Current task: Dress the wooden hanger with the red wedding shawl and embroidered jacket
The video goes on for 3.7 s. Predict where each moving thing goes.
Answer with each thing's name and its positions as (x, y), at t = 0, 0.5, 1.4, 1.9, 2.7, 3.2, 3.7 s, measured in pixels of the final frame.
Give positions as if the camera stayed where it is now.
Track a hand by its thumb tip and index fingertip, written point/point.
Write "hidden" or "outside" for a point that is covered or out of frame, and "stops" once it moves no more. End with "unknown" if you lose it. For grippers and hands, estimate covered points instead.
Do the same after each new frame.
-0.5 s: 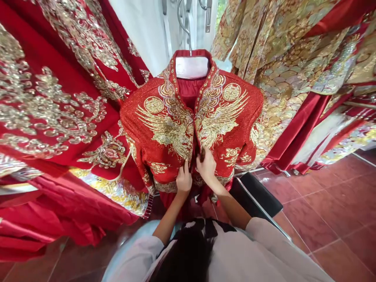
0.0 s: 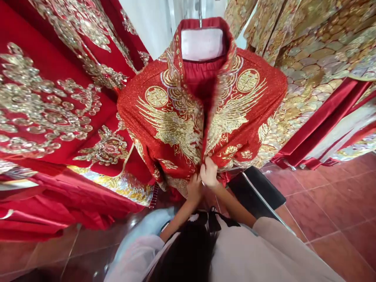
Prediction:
left hand: (199, 180)/(202, 178) (182, 182)/(184, 185) (197, 182)/(195, 183) (202, 182)/(199, 177) (201, 179)/(198, 176) (201, 181)/(197, 175) (200, 182)/(198, 179)
right hand: (204, 164)/(200, 165) (215, 174)/(217, 173) (210, 182)/(214, 175) (206, 183)/(210, 175) (205, 182)/(208, 174) (203, 179)/(208, 173) (203, 186)/(205, 199)

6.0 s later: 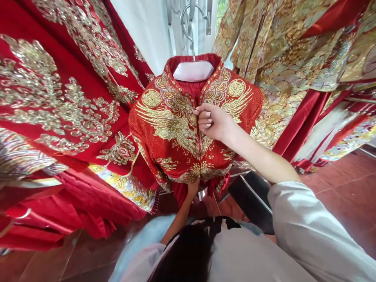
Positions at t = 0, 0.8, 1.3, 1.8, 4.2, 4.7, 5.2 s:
red jacket with gold embroidery: (195, 129) (197, 131) (197, 133) (197, 135) (247, 163) (253, 188) (257, 206)
red pleated wedding shawl: hidden hidden hidden hidden hidden (202, 143) (195, 135)
right hand: (195, 111)/(198, 112) (224, 142)/(214, 134) unknown

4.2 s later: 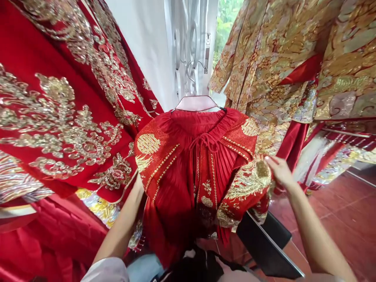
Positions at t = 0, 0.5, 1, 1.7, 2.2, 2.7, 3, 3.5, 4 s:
red jacket with gold embroidery: (247, 188) (254, 213) (261, 239) stops
red pleated wedding shawl: hidden (200, 166) (194, 158) (196, 163) (198, 167) (196, 160) (196, 160) (196, 158) (196, 162)

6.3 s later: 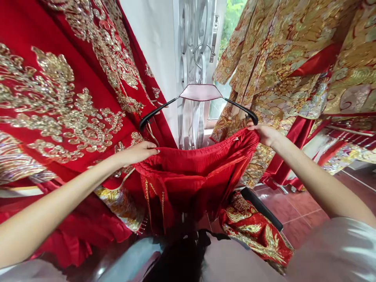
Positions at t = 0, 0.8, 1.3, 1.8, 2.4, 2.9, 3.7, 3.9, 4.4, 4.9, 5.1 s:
red pleated wedding shawl: hidden (199, 175) (197, 168) (190, 158) (198, 162) (207, 145) (194, 149) (195, 149) (197, 150) stops

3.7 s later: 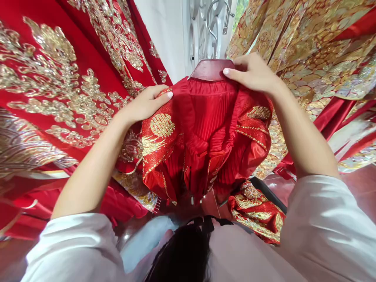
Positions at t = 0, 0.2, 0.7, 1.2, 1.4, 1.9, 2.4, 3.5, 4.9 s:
red pleated wedding shawl: (206, 137) (207, 137) (209, 138) (209, 139) (210, 138) (213, 138) (210, 139) (205, 138) (202, 141)
left hand: (175, 94)/(177, 98) (175, 87)/(167, 105) (180, 79)/(167, 99) (173, 88)/(171, 104) (171, 87)/(170, 102) (183, 69)/(167, 90) (187, 87)/(175, 99) (192, 76)/(189, 79) (244, 82)/(247, 85)

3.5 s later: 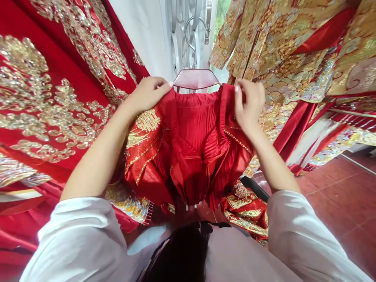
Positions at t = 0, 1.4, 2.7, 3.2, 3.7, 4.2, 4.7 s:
hanger with metal hook: (196, 79) (191, 79) (188, 78) (186, 77) (196, 79) stops
left hand: (175, 84)/(173, 86) (224, 89)/(227, 92) (223, 82)/(221, 90) (219, 79)/(219, 81) (163, 82)/(156, 101) (162, 87)/(160, 103) (164, 84)/(165, 100)
right hand: (228, 95)/(230, 91) (241, 112)/(240, 115) unknown

